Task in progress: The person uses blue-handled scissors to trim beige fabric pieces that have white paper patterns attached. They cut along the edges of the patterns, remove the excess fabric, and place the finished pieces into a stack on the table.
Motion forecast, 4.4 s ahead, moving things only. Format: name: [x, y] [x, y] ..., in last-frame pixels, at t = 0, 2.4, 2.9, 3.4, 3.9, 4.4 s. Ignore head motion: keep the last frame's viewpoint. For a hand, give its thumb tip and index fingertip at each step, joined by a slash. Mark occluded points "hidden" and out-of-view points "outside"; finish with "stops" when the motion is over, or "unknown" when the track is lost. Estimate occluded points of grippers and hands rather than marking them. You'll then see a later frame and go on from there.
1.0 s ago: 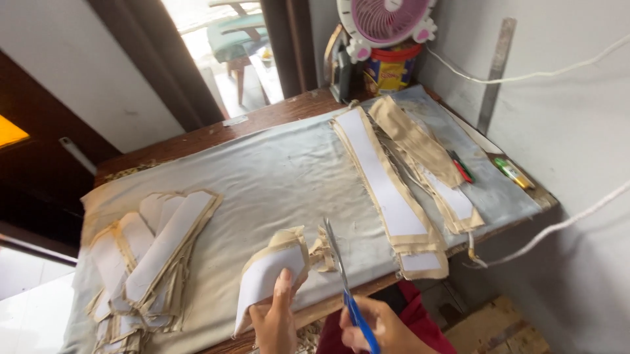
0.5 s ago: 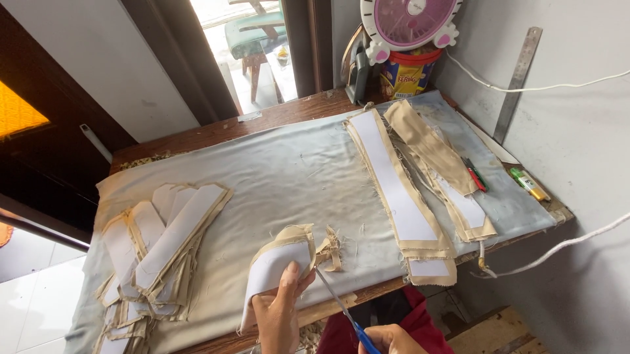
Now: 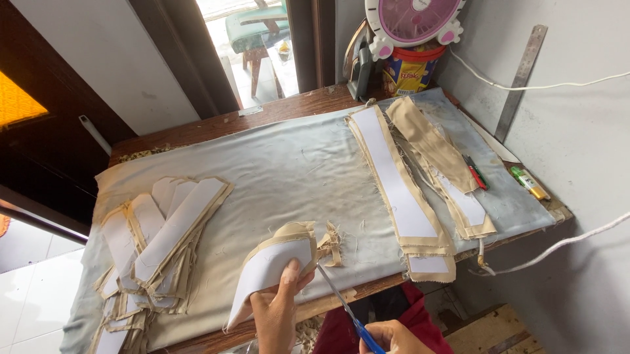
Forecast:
blue-handled scissors: [354, 320] [461, 176] [437, 244] [389, 274] [347, 300] [385, 253]
beige fabric piece with white pattern: [276, 265] [190, 210] stops
beige fabric piece with white pattern: [433, 144] [438, 136] [442, 237] [347, 267] [264, 270] [259, 262]
right hand: outside/[364, 353] [467, 188]/[470, 179] [420, 280]/[412, 272] unknown

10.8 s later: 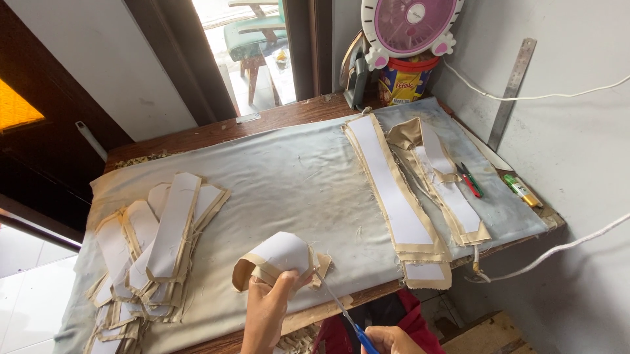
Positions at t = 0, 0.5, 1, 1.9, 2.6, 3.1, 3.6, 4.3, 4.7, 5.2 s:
blue-handled scissors: hidden [355, 325] [365, 329] [382, 334] [389, 299] [393, 273] [394, 272] [388, 269] [389, 263] [356, 307]
beige fabric piece with white pattern: [279, 254] [276, 255] [276, 254] [265, 280] [274, 271] [304, 295] [315, 312] [339, 309] [324, 301] [303, 282]
left hand: [295, 271]/[303, 258] [295, 270]/[301, 254] [296, 268]/[300, 255] [195, 279]/[209, 269] [308, 263]/[319, 259] [342, 290]/[337, 279] [322, 321]/[325, 289] [346, 325]/[356, 300] [333, 297]/[339, 288] [306, 264]/[311, 270]

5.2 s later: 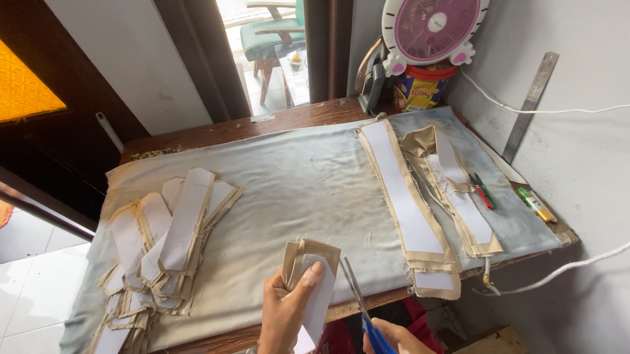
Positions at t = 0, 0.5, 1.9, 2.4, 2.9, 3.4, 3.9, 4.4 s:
blue-handled scissors: [364, 313] [360, 314] hidden [369, 331] [371, 335] stops
beige fabric piece with white pattern: [315, 285] [323, 291] [312, 292] [317, 309] [318, 307] [325, 312] [335, 325] [339, 334]
left hand: [318, 267]/[323, 274] [327, 272]/[326, 284] [322, 278]/[320, 265] [331, 297]/[327, 307] [322, 277]/[336, 284] [330, 279]/[327, 301] [343, 295]/[334, 312] [349, 303]/[331, 317]
right hand: [361, 338]/[363, 344] outside/[364, 348] unknown

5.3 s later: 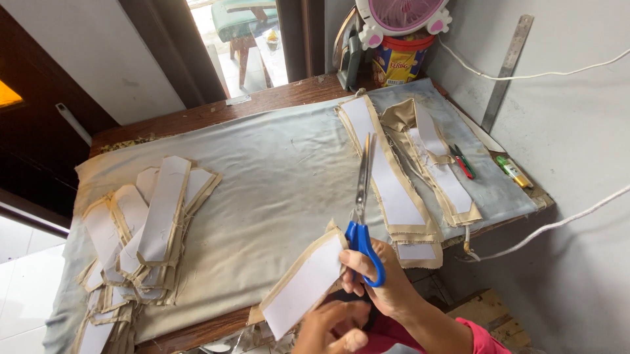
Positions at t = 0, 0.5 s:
blue-handled scissors: [357, 224] [362, 283]
beige fabric piece with white pattern: [303, 283] [262, 281]
left hand: [354, 327]/[360, 307] [262, 284]/[257, 272]
right hand: [340, 258]/[352, 271] [359, 298]/[371, 318]

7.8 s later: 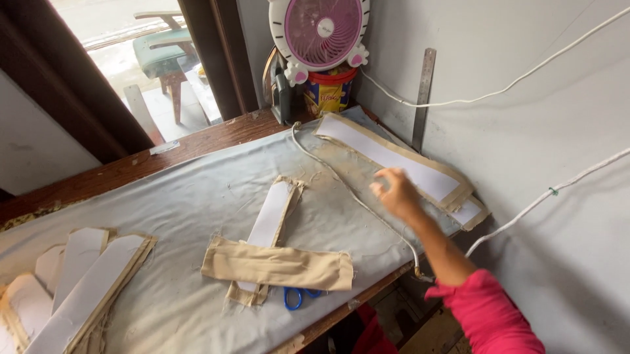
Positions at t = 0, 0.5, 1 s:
beige fabric piece with white pattern: [278, 265] [260, 257] [273, 349]
right hand: [375, 188]/[376, 181] [317, 269]/[310, 260] [287, 351]/[279, 352]

